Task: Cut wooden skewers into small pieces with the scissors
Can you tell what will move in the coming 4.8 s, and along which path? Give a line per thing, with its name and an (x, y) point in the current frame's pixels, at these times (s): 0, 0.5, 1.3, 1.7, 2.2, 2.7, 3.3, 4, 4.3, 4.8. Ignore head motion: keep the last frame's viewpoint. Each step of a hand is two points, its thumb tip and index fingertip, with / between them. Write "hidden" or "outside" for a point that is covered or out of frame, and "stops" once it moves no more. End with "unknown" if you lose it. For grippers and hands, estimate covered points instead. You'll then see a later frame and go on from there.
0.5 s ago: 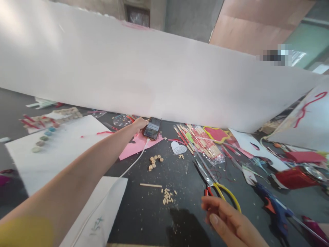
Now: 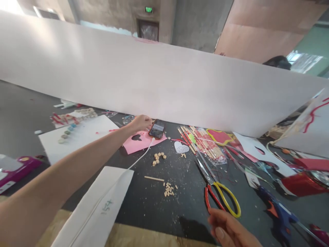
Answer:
red and yellow handled scissors: (213, 185) (212, 185) (214, 190) (218, 195) (215, 198) (210, 185) stops
short wooden skewer: (154, 178) (154, 178) (154, 178) (159, 179) (166, 180) (165, 178) (166, 183) (176, 192) (180, 199) (183, 184)
left hand: (155, 121)/(155, 122) (160, 193)/(169, 184) (156, 182)/(161, 179) (160, 180)/(163, 179) (161, 188)/(166, 184) (160, 187)/(165, 183) (164, 187)/(168, 183) (176, 192)/(179, 198) (180, 200)/(182, 209) (182, 185)/(184, 193)

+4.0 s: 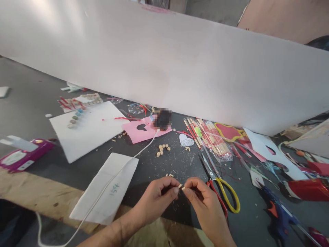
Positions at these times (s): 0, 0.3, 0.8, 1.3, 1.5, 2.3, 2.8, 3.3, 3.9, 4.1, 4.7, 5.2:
short wooden skewer: (179, 187) (182, 193) (186, 180) (202, 152) (198, 151) (192, 147) (195, 149) (192, 150) (192, 149) stops
left hand: (179, 188)/(181, 193) (182, 196)/(184, 204) (185, 182)/(186, 189) (200, 155)/(200, 159) (196, 153)/(197, 157) (193, 149)/(192, 153) (196, 150)/(194, 154) (193, 151)/(192, 155) (194, 150)/(193, 154) (194, 149)/(194, 153) (195, 146)/(192, 152) (195, 146)/(192, 151)
right hand: (185, 188)/(185, 192) (187, 194)/(186, 198) (191, 180)/(188, 184) (204, 155)/(203, 157) (200, 152)/(200, 156) (196, 147)/(194, 151) (199, 148)/(197, 150) (197, 148)/(195, 152) (196, 147)/(196, 152) (196, 146)/(195, 151) (198, 144)/(194, 150) (195, 147)/(194, 150)

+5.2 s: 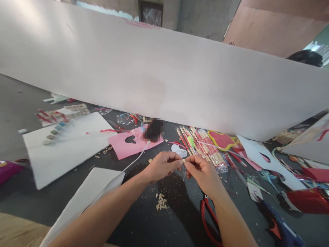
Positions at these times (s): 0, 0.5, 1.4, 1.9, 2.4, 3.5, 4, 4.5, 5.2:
red and yellow handled scissors: (206, 200) (206, 200) (206, 200) (206, 200) (206, 200) (220, 202) (199, 196) (196, 195) (195, 195)
short wooden skewer: (183, 161) (183, 164) (183, 162) (183, 162) (174, 152) (180, 159) (183, 163) (183, 165) (182, 166)
left hand: (184, 161)/(182, 166) (184, 166)/(183, 170) (183, 162)/(182, 164) (183, 163)/(182, 165) (176, 153)/(173, 156) (180, 158)/(179, 162) (183, 162)/(181, 165) (185, 166)/(183, 169) (186, 166)/(183, 171)
right hand: (185, 162)/(185, 165) (186, 163)/(186, 169) (186, 160)/(186, 167) (186, 160)/(186, 167) (171, 187)/(172, 192) (221, 210)/(226, 202) (190, 215)/(200, 182) (188, 203)/(196, 178) (189, 196)/(194, 178)

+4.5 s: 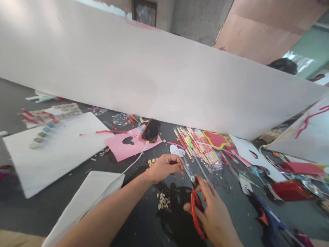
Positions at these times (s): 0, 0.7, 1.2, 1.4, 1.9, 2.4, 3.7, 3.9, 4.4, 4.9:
left hand: (186, 165)/(184, 168) (187, 165)/(184, 170) (187, 169)/(183, 171) (186, 168)/(183, 172) (186, 168)/(184, 172) (186, 169)/(183, 173) (187, 168)/(183, 173) (186, 168)/(182, 173) (185, 169)/(183, 174) (185, 170)/(181, 176)
right hand: (188, 200)/(195, 176) (190, 193)/(193, 176) (190, 196)/(195, 175) (189, 194)/(193, 176) (188, 190)/(192, 176) (191, 194)/(194, 176) (186, 191)/(192, 177) (187, 190)/(191, 180) stops

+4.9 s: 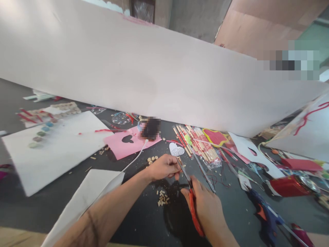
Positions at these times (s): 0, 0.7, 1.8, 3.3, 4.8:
red and yellow handled scissors: (192, 190) (193, 188) (195, 190) (206, 188) (200, 187)
short wooden skewer: (180, 165) (181, 164) (181, 164) (184, 173) (177, 152)
left hand: (184, 167)/(180, 173) (183, 167)/(182, 174) (185, 165)/(181, 172) (186, 174)/(184, 179) (178, 154)/(179, 156)
right hand: (185, 188)/(189, 177) (185, 189)/(191, 176) (193, 203)/(192, 177) (187, 171)/(186, 181) (203, 192)/(202, 183)

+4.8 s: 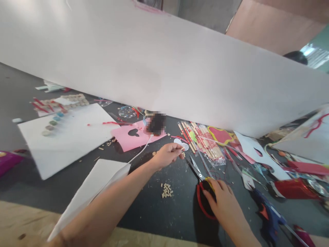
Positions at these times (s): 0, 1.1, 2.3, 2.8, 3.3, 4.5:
short wooden skewer: (182, 148) (185, 155) (188, 157) stops
left hand: (184, 150)/(184, 153) (186, 156)/(185, 158) (190, 157)/(190, 161) stops
right hand: (206, 189)/(206, 180) (192, 168)/(189, 170) (192, 158)/(189, 158) (192, 157)/(189, 161) (193, 156)/(193, 162) (193, 156)/(192, 162)

